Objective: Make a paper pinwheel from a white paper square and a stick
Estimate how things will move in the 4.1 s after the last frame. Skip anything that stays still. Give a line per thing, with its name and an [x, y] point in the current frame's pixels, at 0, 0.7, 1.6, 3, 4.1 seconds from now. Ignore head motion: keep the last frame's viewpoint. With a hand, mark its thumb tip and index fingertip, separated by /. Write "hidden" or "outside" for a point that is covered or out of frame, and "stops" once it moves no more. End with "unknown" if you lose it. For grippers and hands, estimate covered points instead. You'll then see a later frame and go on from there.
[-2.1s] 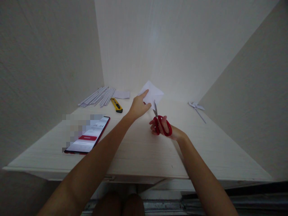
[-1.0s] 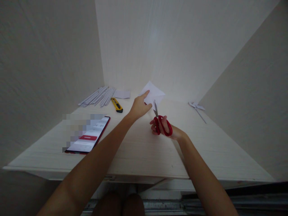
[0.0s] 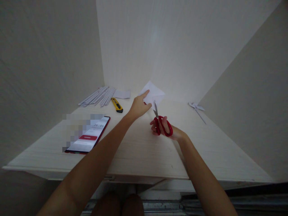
right hand: [162, 115]/[152, 125] [162, 115]/[151, 125] [162, 115]/[152, 125] [160, 116]/[159, 126] [158, 117]/[158, 126]

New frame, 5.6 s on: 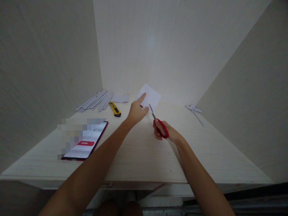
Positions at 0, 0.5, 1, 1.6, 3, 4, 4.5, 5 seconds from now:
white paper square: [148, 98] [149, 98] [148, 98] [148, 99] [155, 112] [163, 108] [159, 108] [159, 108]
red-handled scissors: [156, 121] [156, 121] [156, 121] [158, 122] [174, 114] [179, 114] [175, 115] [175, 116]
left hand: [147, 108]/[145, 93] [147, 108]/[145, 94] [147, 108]/[145, 93] [146, 108]/[144, 94] [151, 113]/[149, 97] [149, 111]/[151, 112] [154, 113]/[152, 119] [153, 111]/[151, 116]
right hand: [155, 120]/[155, 130] [155, 120]/[157, 130] [155, 120]/[158, 130] [157, 127]/[158, 130] [164, 113]/[167, 115] [169, 114]/[173, 114] [165, 115]/[169, 115] [166, 113]/[168, 116]

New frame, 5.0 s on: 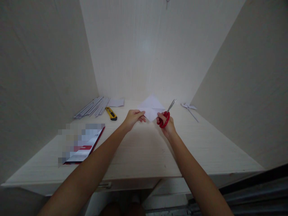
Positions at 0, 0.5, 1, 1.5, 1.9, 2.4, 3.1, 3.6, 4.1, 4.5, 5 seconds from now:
white paper square: [151, 108] [136, 100] [136, 97] [139, 100] [141, 100] stops
red-handled scissors: [167, 114] [160, 116] [150, 123] stops
left hand: [146, 112]/[145, 117] [134, 105]/[136, 109] [135, 102]/[135, 107] [137, 103]/[138, 109] [138, 104]/[139, 110] stops
right hand: [158, 113]/[161, 115] [158, 111]/[152, 117] [152, 117]/[143, 129] [149, 119]/[141, 132] [150, 118]/[141, 132] [151, 117]/[141, 131] [150, 117]/[142, 132] [152, 117]/[141, 131] stops

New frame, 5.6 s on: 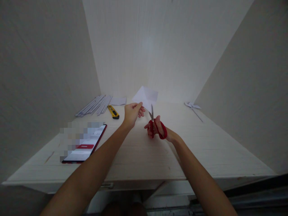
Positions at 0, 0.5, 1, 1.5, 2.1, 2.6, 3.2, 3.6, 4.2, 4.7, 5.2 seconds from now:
right hand: [159, 116]/[145, 129] [158, 116]/[144, 129] [157, 116]/[145, 130] [158, 116]/[145, 130] [157, 116]/[145, 130] [158, 116]/[145, 130] [158, 115]/[146, 131] [157, 116]/[148, 131] [156, 116]/[151, 130] stops

